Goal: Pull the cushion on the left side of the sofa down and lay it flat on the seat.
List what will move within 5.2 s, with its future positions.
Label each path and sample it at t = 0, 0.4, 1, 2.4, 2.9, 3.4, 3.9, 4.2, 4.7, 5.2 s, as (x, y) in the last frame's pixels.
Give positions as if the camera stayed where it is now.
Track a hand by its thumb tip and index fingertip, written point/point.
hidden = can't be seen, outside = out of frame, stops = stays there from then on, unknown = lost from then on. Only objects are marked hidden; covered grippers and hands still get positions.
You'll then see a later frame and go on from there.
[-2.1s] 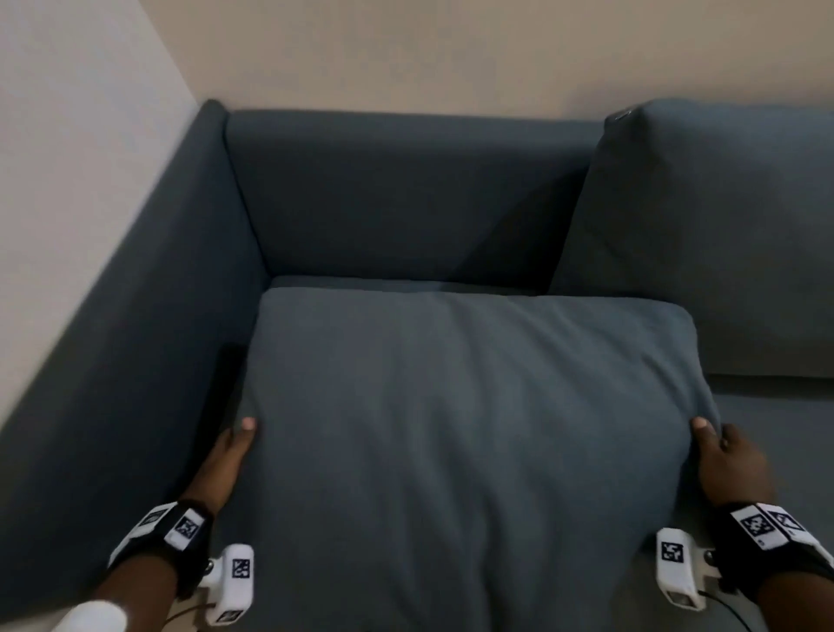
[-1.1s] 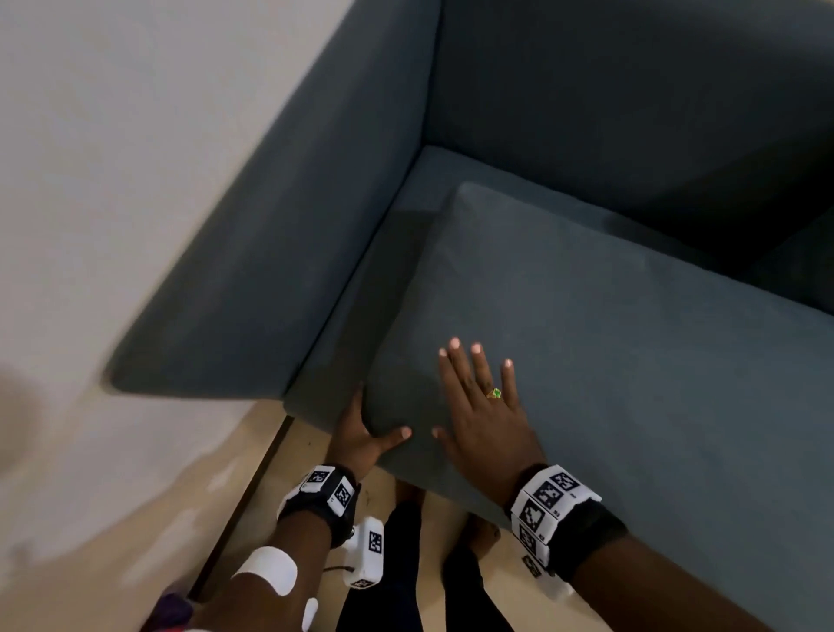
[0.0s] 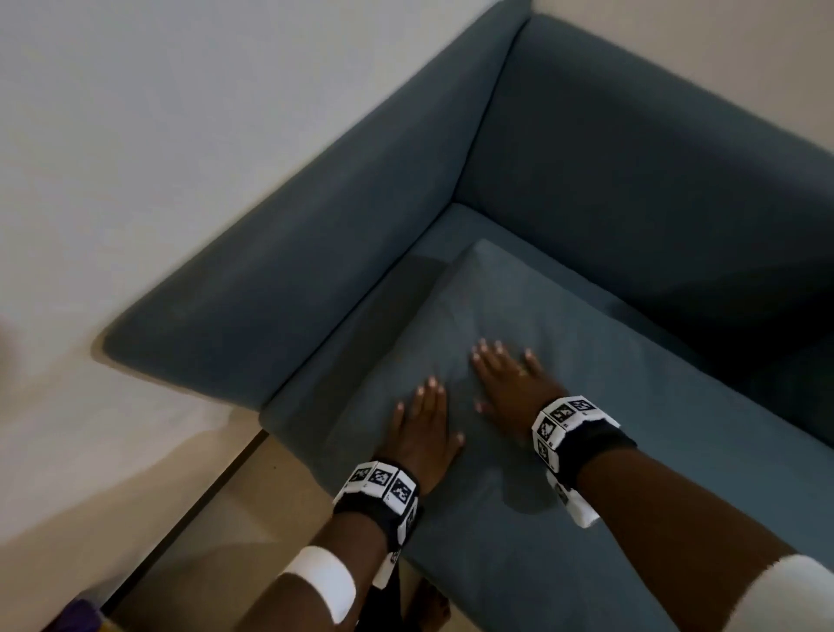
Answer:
left hand: (462, 415)/(434, 363) (489, 343)/(475, 295) (552, 315)/(544, 270) outside outside (764, 559)/(775, 486) (618, 443)/(618, 392) (559, 390)/(558, 343) (503, 387)/(502, 331) (518, 498)/(506, 426)
right hand: (472, 389)/(467, 331) (507, 329)/(512, 281) (580, 321)/(600, 295) outside outside (783, 547)/(799, 508) (681, 452)/(695, 410) (567, 407)/(599, 365) (537, 393)/(568, 347) (549, 522)/(576, 460)

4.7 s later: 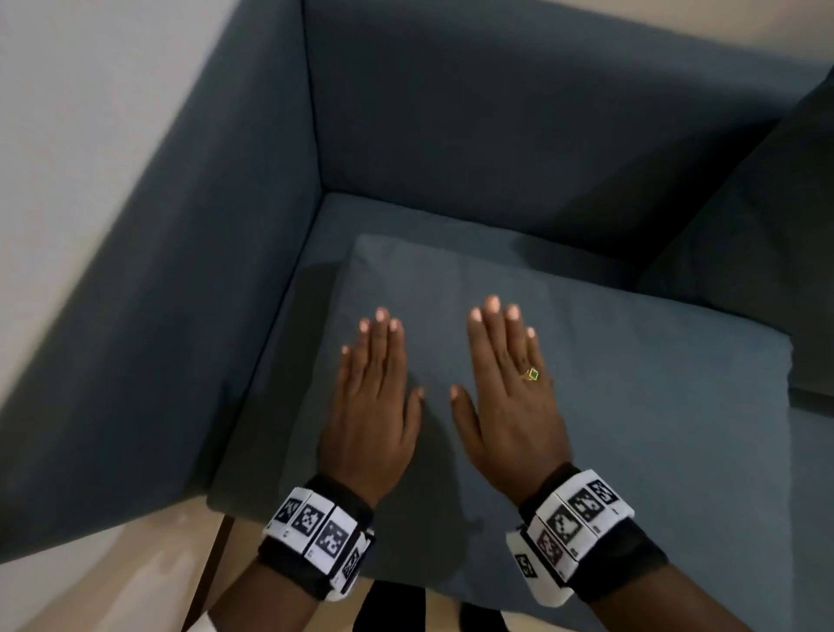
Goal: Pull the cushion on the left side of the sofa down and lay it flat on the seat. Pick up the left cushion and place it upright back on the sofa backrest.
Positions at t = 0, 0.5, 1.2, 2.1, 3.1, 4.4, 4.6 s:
left hand: (420, 397)/(399, 339) (475, 495)/(439, 431) (634, 531)/(609, 452) (773, 613)/(783, 553) outside/(534, 591) (354, 617)/(309, 549) (368, 597)/(313, 550)
right hand: (451, 393)/(467, 332) (509, 506)/(515, 435) (673, 540)/(709, 478) (794, 622)/(825, 570) outside/(567, 602) outside/(626, 615) outside

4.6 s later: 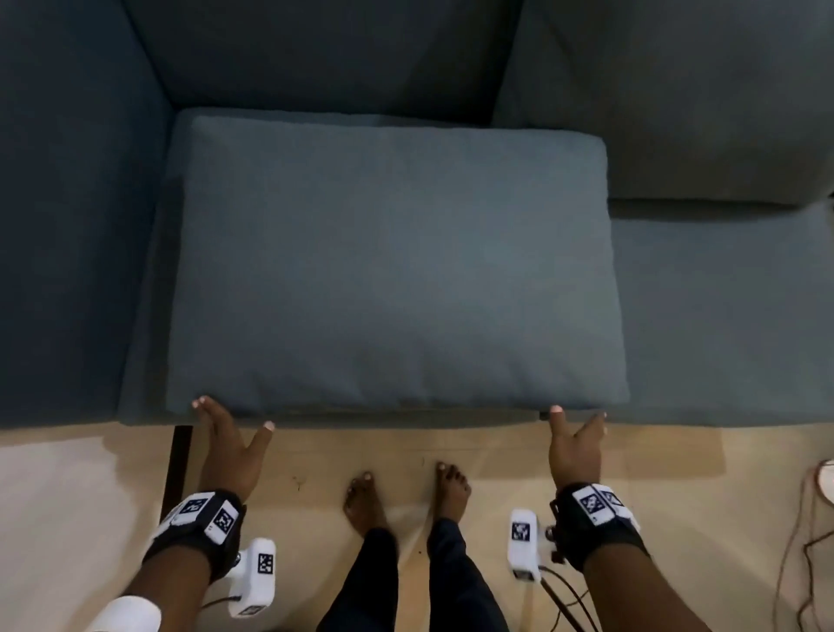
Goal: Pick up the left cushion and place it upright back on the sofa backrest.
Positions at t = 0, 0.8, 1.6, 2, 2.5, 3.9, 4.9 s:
grey sofa cushion: (397, 261) (417, 240) (453, 180) (426, 148) (400, 155) (439, 168) (412, 153)
left hand: (269, 424)/(207, 396) (110, 268)/(135, 282) (77, 13)/(34, 0) (48, 24)/outside outside outside outside
right hand: (549, 410)/(590, 402) (649, 290)/(621, 320) (665, 11)/(687, 68) (287, 28)/outside (50, 77)/outside outside (367, 46)/outside

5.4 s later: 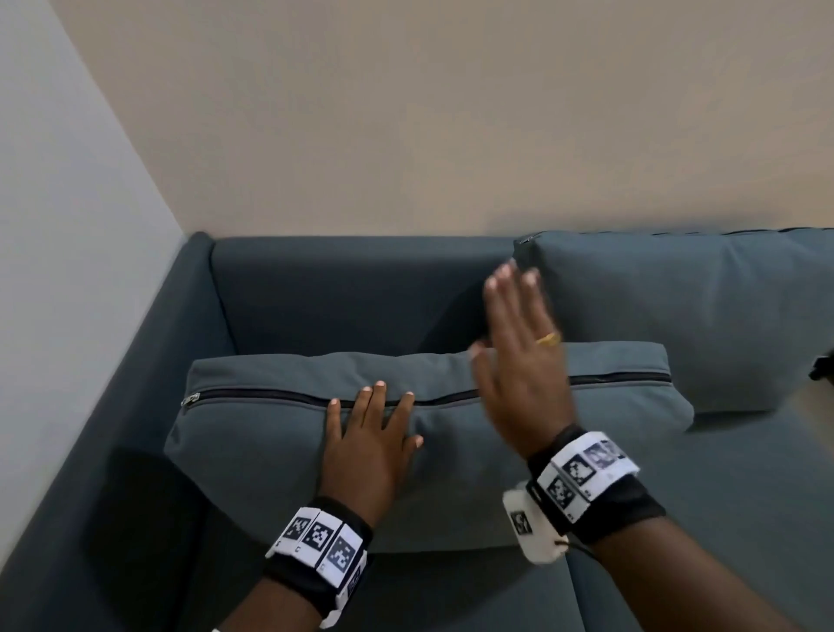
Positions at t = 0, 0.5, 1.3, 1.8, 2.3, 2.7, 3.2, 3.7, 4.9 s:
grey sofa cushion: (430, 443) (429, 453) (387, 452) (415, 449) (438, 434) (436, 418) (445, 426) (433, 576) (408, 537)
left hand: (411, 443)/(400, 415) (403, 443)/(395, 405) (474, 454)/(412, 417) (471, 451)/(423, 397) (248, 400)/(180, 381) (238, 410)/(219, 396) (196, 434)/(199, 433) (201, 511)/(193, 534) (279, 455)/(264, 423)
right hand: (459, 355)/(471, 305) (539, 383)/(540, 345) (636, 381)/(651, 344) (646, 420)/(663, 383) (628, 420)/(628, 404) (618, 386)/(614, 390) (660, 407)/(655, 426) (607, 452)/(615, 479) (292, 441)/(303, 402)

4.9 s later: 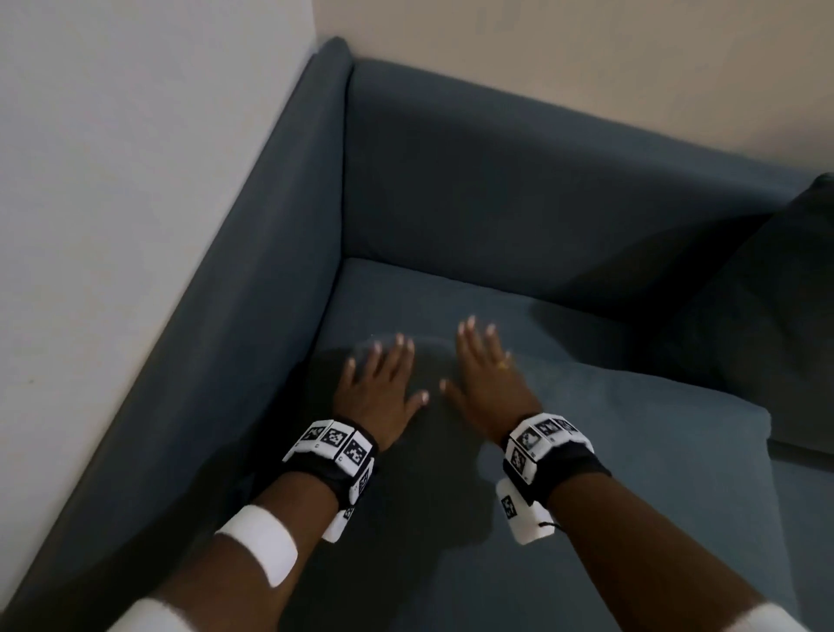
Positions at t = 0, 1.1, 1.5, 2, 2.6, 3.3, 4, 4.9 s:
left hand: (420, 389)/(401, 340) (629, 415)/(602, 360) (710, 470)/(693, 405) (803, 453)/(801, 396) (557, 513)/(555, 441) (419, 495)/(390, 435) (698, 552)/(673, 476) outside/(758, 571)
right hand: (445, 379)/(460, 330) (660, 390)/(672, 345) (736, 441)/(738, 398) (822, 447)/outside (571, 521)/(573, 454) (467, 515)/(477, 444) (706, 563)/(710, 495) outside/(809, 584)

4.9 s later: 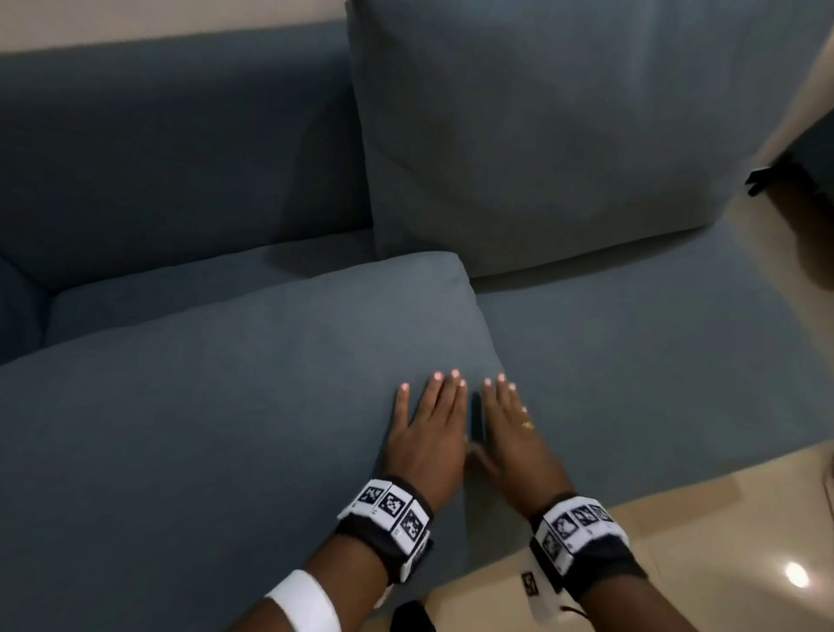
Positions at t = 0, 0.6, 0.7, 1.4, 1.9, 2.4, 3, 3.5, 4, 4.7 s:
grey sofa cushion: (248, 456) (248, 456) (248, 456) (248, 456) (248, 456) (248, 456) (248, 456) (248, 456) (248, 456) (264, 473)
left hand: (459, 451)/(449, 393) (363, 525)/(344, 454) (318, 571)/(308, 497) outside/(29, 605) outside outside outside/(358, 581) (487, 583)/(486, 515) outside/(464, 606) outside
right hand: (470, 441)/(485, 383) (382, 496)/(399, 433) (318, 525)/(344, 454) outside/(63, 578) outside outside outside/(363, 586) (518, 558)/(524, 497) (513, 583)/(540, 530) (382, 571)/(378, 601)

